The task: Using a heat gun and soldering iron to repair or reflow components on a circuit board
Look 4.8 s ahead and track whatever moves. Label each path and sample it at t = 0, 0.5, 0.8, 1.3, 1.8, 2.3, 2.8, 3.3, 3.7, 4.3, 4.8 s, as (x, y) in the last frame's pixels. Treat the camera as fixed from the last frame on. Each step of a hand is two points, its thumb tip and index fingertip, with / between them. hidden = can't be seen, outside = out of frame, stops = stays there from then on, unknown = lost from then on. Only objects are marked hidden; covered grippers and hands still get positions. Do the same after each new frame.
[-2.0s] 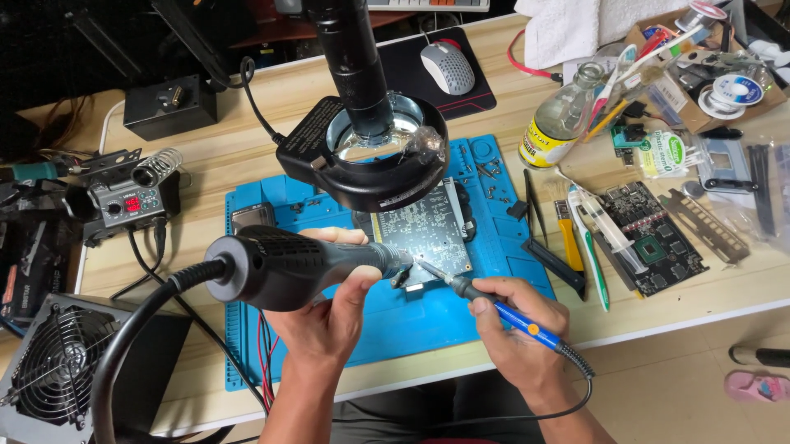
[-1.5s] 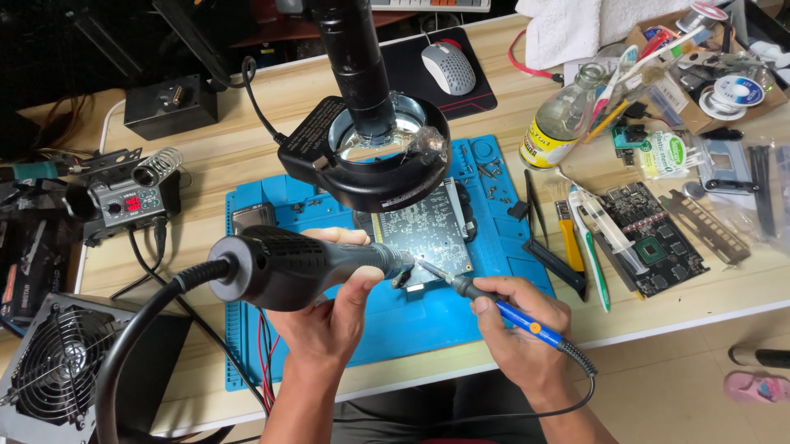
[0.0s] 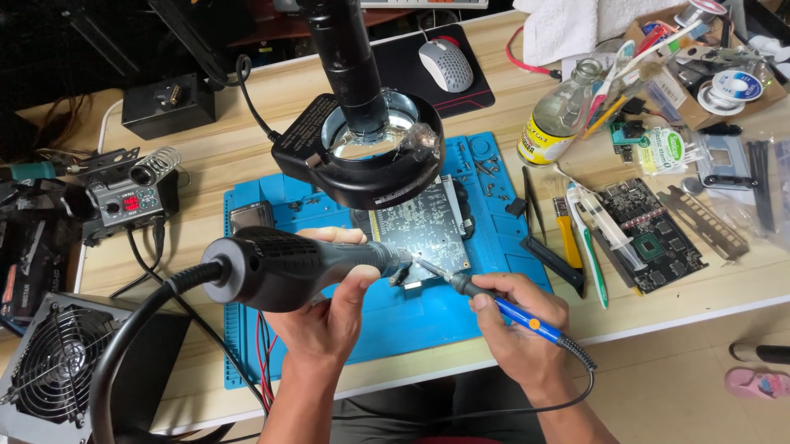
blue soldering iron: (499, 305) (497, 305) (494, 305) (495, 305) (495, 306) (496, 307) (488, 317) (488, 314) (492, 313) stops
right hand: (478, 295)/(476, 280) (476, 296)/(474, 280) (476, 295)/(472, 281) (476, 296)/(473, 281) (475, 296)/(472, 282) (476, 298)/(474, 282) (466, 307)/(471, 291) (469, 306)/(473, 290) (473, 303)/(473, 288) stops

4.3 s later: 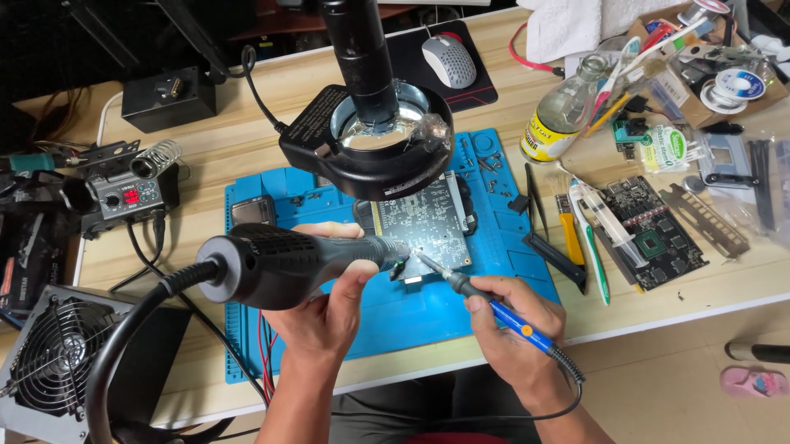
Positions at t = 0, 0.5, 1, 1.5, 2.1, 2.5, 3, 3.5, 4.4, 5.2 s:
black heat gun: (300, 260) (303, 262) (304, 263) (303, 263) (304, 262) (303, 263) (299, 266) (294, 268) (297, 271) (305, 275)
blue soldering iron: (494, 307) (495, 306) (496, 305) (496, 305) (497, 305) (498, 306) (502, 304) (502, 258) (509, 255) (513, 300)
right hand: (475, 296)/(475, 283) (476, 294)/(476, 280) (476, 292)/(476, 280) (476, 293)/(476, 279) (477, 293)/(476, 280) (478, 294)/(476, 281) (481, 294)/(482, 278) (468, 262)/(486, 232) (473, 260)/(492, 228) (500, 301)/(500, 273)

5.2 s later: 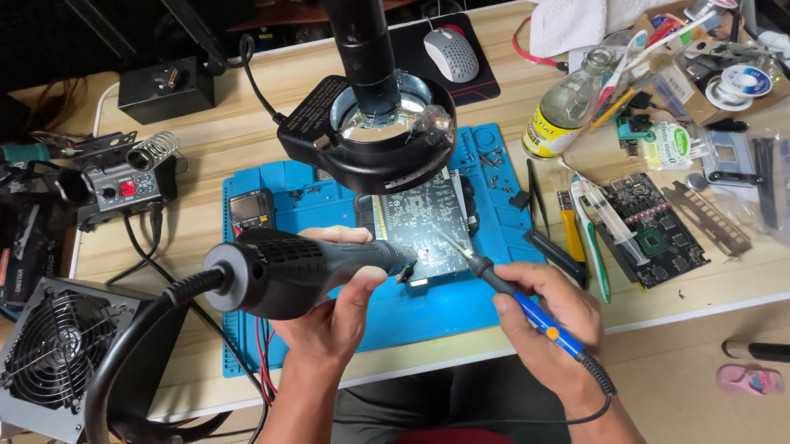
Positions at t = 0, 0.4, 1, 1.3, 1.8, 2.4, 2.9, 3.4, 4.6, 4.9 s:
black heat gun: (305, 268) (306, 271) (306, 271) (305, 271) (309, 269) (312, 266) (315, 265) (317, 264) (298, 288) (188, 362)
blue soldering iron: (515, 295) (520, 296) (517, 300) (516, 304) (507, 306) (498, 311) (496, 309) (498, 311) (537, 310) (556, 303)
left hand: (377, 268)/(363, 265) (378, 269)/(365, 267) (378, 271)/(355, 257) (378, 272)/(359, 263) (380, 267)/(369, 269) (384, 267)/(371, 266) (383, 267)/(371, 266) (385, 266)/(372, 265) (366, 282)/(351, 253) (242, 360)/(203, 312)
right hand: (502, 295)/(501, 268) (508, 290)/(501, 274) (503, 297)/(498, 278) (503, 300)/(498, 282) (492, 303)/(490, 286) (478, 304)/(484, 287) (481, 303)/(485, 286) (482, 303)/(486, 288) (515, 306)/(520, 283) (544, 312)/(555, 290)

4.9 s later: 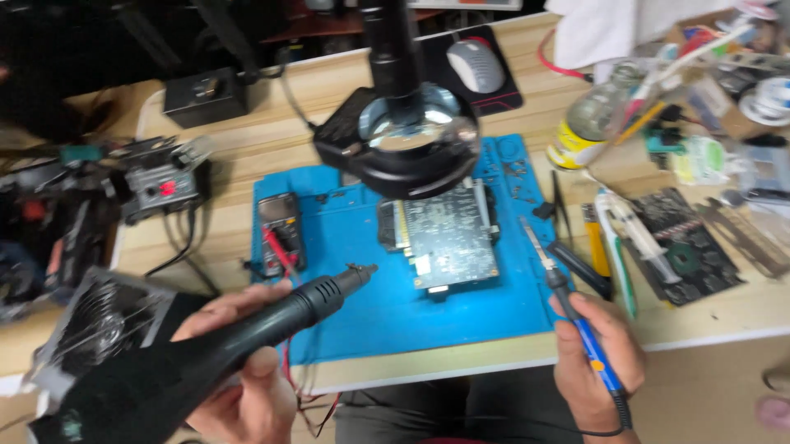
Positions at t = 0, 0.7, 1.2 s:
black heat gun: (216, 352) outside outside
left hand: (265, 353)/(231, 306) outside outside
right hand: (561, 323)/(573, 302) (568, 320)/(585, 297) (577, 314)/(589, 300)

